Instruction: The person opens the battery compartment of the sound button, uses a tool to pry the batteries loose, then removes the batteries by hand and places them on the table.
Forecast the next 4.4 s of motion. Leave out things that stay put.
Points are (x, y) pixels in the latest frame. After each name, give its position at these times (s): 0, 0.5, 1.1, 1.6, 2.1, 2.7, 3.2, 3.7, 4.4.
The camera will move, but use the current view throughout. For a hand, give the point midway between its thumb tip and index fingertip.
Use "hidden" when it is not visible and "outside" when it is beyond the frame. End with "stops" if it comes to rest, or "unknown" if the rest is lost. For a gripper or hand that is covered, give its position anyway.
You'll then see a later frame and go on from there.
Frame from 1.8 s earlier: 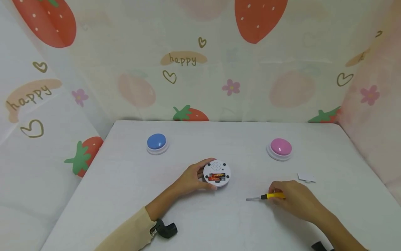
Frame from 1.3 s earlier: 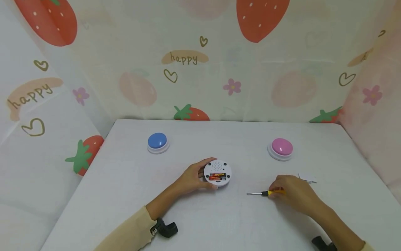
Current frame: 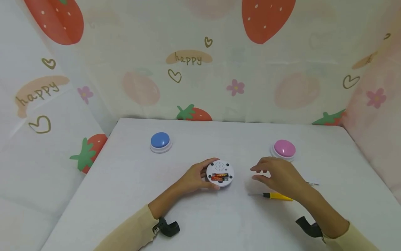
orange and black battery: (221, 175) (221, 175) (220, 175) (222, 175) (235, 170) (254, 169) (259, 168) stops
right hand: (246, 173) (225, 172) (221, 172) (224, 170) (235, 168) (252, 167) (256, 165) (257, 167) (252, 165)

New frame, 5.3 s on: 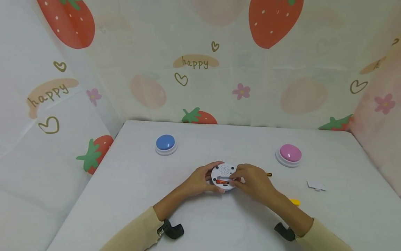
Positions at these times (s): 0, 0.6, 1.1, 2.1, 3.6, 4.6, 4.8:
orange and black battery: (223, 182) (222, 181) (221, 180) (253, 179) (267, 177) stops
right hand: (226, 178) (221, 179) (220, 180) (250, 179) (263, 176) (231, 175) (231, 174)

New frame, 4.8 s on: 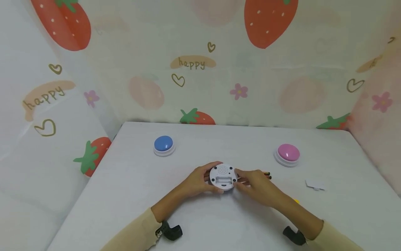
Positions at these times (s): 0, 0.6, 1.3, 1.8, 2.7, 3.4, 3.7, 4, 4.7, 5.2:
white round sound button: (224, 177) (229, 150) (228, 142) stops
blue-topped sound button: (164, 145) (164, 145) (164, 145) (164, 145) (164, 145) (164, 145) (164, 145) (168, 146) (192, 148) (212, 165)
left hand: (219, 172) (223, 148) (222, 140) (220, 139) (172, 130) (163, 142) (163, 144) (168, 144) (188, 147) (205, 160)
right hand: (229, 174) (232, 149) (231, 142) (231, 142) (199, 136) (175, 145) (173, 148) (176, 147) (199, 149) (216, 161)

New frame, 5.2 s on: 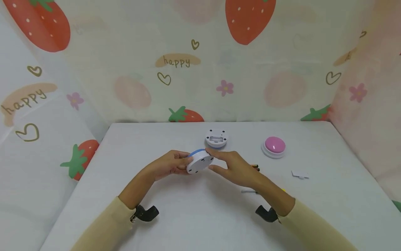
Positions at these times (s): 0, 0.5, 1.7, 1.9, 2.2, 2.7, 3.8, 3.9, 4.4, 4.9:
blue-topped sound button: (200, 161) (207, 177) (216, 188) (218, 185) stops
white battery cover: (202, 165) (211, 182) (217, 193) (218, 191) (217, 191) (217, 190) (212, 190) stops
left hand: (194, 156) (203, 167) (205, 173) (206, 175) (210, 182) (213, 181) stops
right hand: (204, 157) (210, 169) (220, 177) (222, 177) (222, 179) (221, 178) (215, 185) (215, 189) (219, 192) (220, 193)

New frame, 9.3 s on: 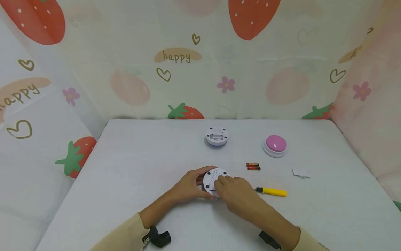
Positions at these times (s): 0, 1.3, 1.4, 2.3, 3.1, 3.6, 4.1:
yellow-handled screwdriver: (264, 190) (264, 190) (264, 190) (264, 190) (264, 190) (262, 189) (250, 173)
white battery cover: (213, 189) (291, 181) (294, 183) (298, 182) (302, 183) (306, 183) (306, 183)
right hand: (217, 187) (284, 183) (288, 183) (296, 186) (262, 188) (256, 187) (245, 173)

